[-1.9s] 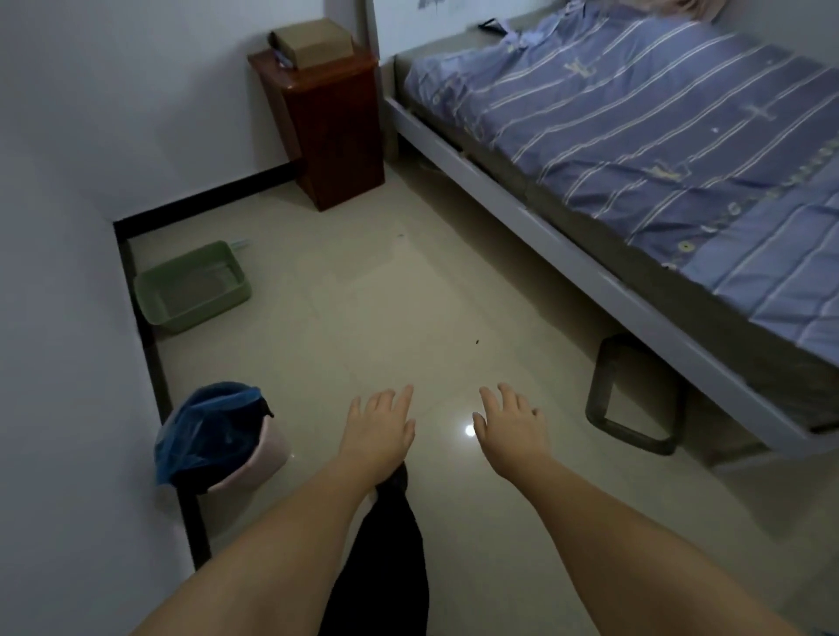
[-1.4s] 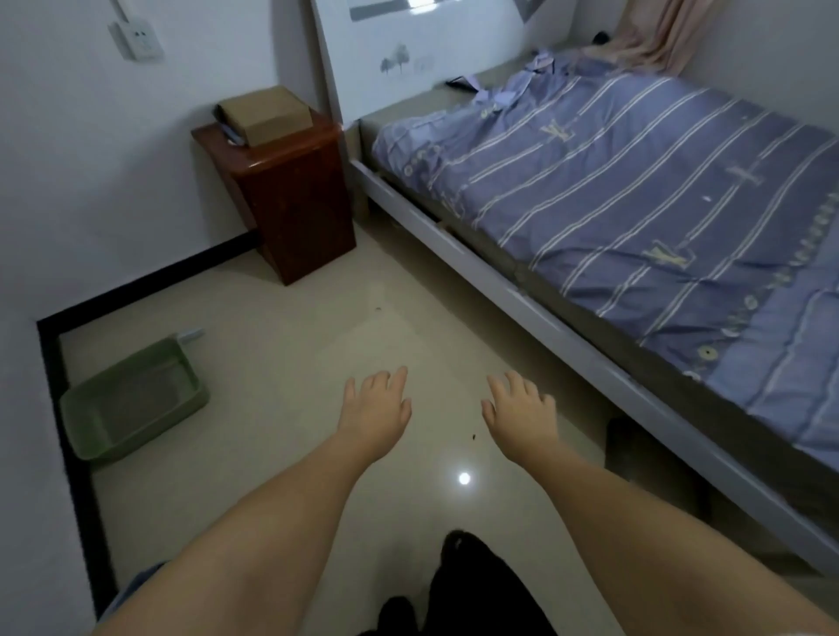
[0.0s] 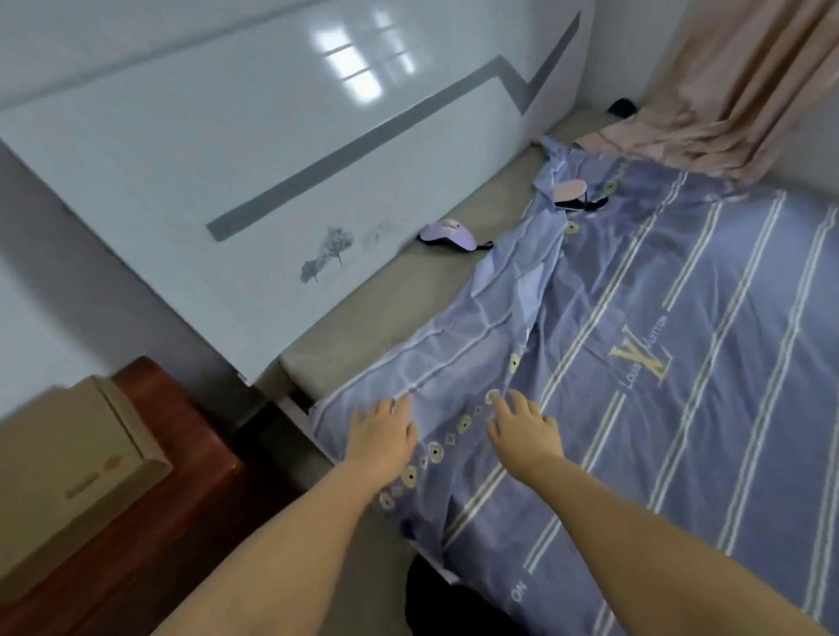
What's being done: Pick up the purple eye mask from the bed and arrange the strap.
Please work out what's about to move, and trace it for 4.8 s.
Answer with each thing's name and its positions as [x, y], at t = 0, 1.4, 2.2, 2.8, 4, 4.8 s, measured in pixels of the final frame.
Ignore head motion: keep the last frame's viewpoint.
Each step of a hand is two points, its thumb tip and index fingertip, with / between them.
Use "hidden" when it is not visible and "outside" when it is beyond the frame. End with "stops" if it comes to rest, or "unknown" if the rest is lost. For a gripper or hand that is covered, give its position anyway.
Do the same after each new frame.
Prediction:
purple eye mask: [448, 233] [428, 246] [304, 277] [14, 498] [131, 389] [189, 388]
left hand: [411, 418]/[407, 390] [401, 256]/[409, 264] [271, 274]/[232, 227] outside outside [125, 607]/[166, 559]
right hand: [490, 414]/[493, 390] [450, 242]/[440, 232] [322, 259]/[318, 284] outside [143, 356]/[145, 336] [192, 382]/[175, 370]

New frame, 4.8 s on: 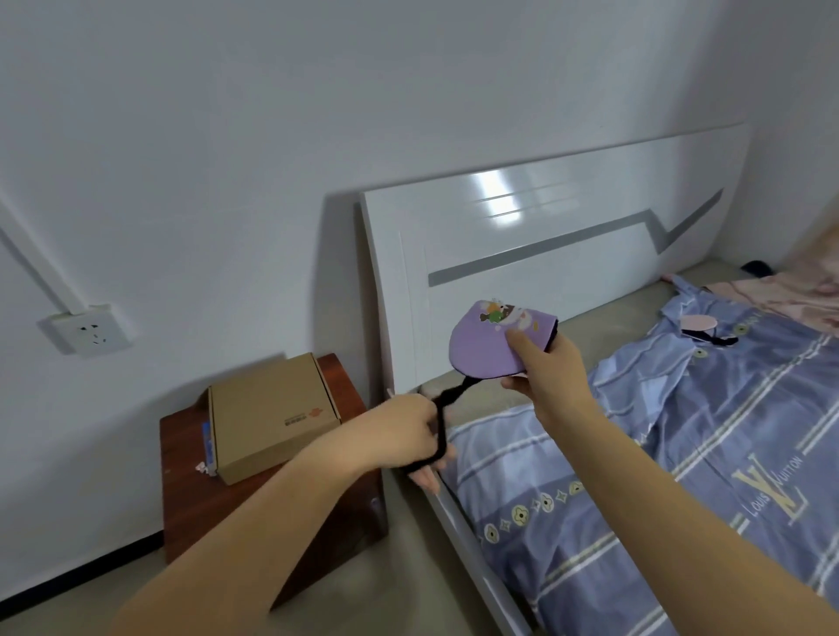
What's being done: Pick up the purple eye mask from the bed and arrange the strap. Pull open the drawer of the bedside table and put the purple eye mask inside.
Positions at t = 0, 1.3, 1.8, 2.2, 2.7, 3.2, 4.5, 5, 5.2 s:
purple eye mask: [498, 338] [439, 403] [366, 444] [326, 547] [354, 487] [346, 490] [362, 575] [268, 557] [262, 564]
wooden drawer with red-brown front: [309, 503] [309, 503] [309, 503] [309, 503] [301, 514] [305, 519] [335, 556] [354, 559] [354, 559]
left hand: [444, 440]/[453, 431] [378, 388]/[397, 359] [316, 421]/[316, 405] [314, 568]/[325, 553] [218, 568]/[202, 555] [216, 570]/[213, 567] outside/[209, 621] [264, 571]/[263, 569] [252, 584]/[252, 585]
right hand: [510, 332]/[510, 323] [445, 371]/[458, 388] [355, 422]/[380, 439] [329, 524]/[332, 545] [374, 475]/[374, 464] [368, 477]/[368, 464] [378, 560]/[381, 574] [291, 555]/[296, 558] [283, 558]/[291, 560]

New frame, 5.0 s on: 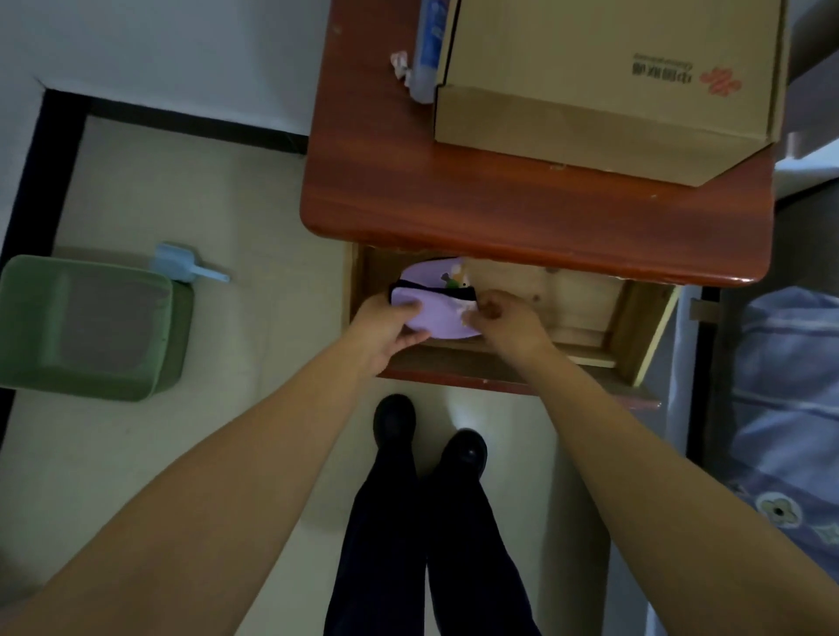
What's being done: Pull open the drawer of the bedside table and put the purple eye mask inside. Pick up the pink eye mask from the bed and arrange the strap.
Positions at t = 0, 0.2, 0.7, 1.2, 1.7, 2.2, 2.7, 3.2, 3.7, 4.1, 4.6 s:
purple eye mask: [435, 298] [417, 289] [408, 286] stops
left hand: [420, 306]/[416, 295] [395, 300]/[392, 296] [453, 309]/[464, 302] outside outside outside outside outside unknown
right hand: [463, 311]/[467, 319] [445, 298]/[450, 303] [595, 328]/[594, 332] outside outside outside outside outside outside unknown

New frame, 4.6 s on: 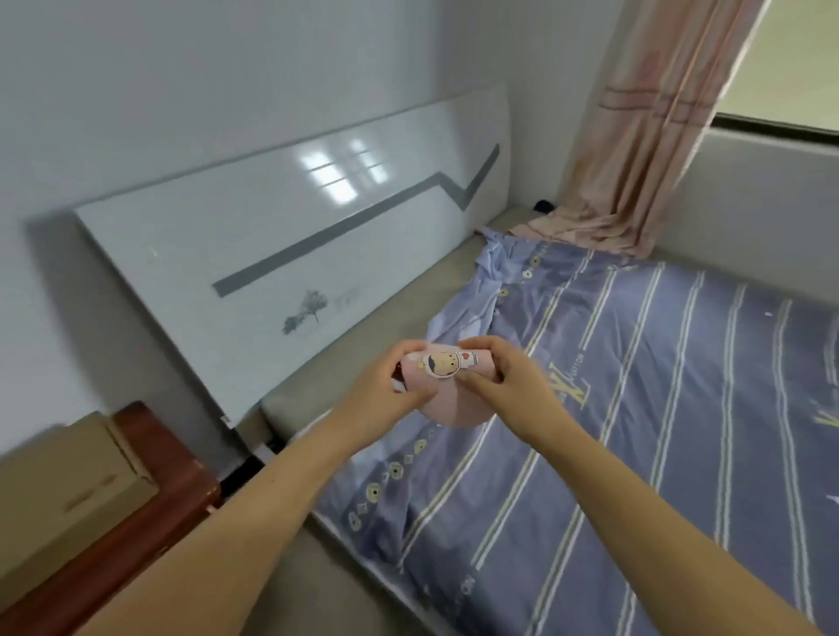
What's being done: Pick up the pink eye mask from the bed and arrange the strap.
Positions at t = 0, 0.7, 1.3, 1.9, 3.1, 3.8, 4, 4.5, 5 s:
pink eye mask: [448, 382] [87, 635] outside outside outside outside outside outside outside
left hand: [431, 383]/[435, 352] outside outside outside outside outside outside outside outside
right hand: [459, 369]/[457, 345] [177, 495]/[165, 495] outside [207, 537]/[211, 526] outside outside outside [3, 620]/outside outside

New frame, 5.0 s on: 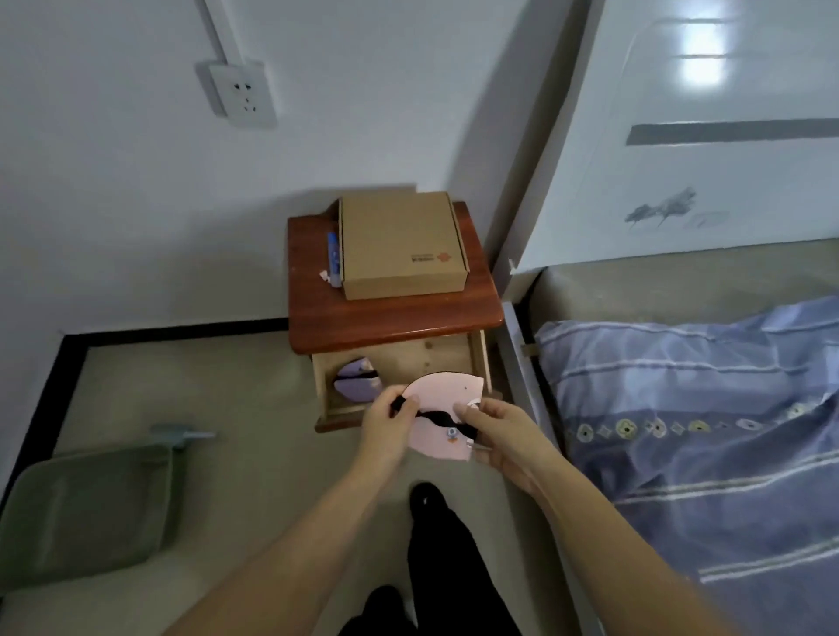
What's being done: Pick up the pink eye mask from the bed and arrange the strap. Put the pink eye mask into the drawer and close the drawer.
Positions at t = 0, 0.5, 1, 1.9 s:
pink eye mask: [443, 414] [423, 367] [417, 368] hidden
wooden drawer with red-brown front: [404, 383] [404, 383] [404, 383] [387, 318]
left hand: [413, 397]/[424, 397] [404, 368]/[407, 373] [391, 403]/[401, 400] [350, 356]/[350, 350]
right hand: [452, 409]/[449, 412] [433, 361]/[432, 360] [453, 368]/[449, 371] [452, 354]/[443, 337]

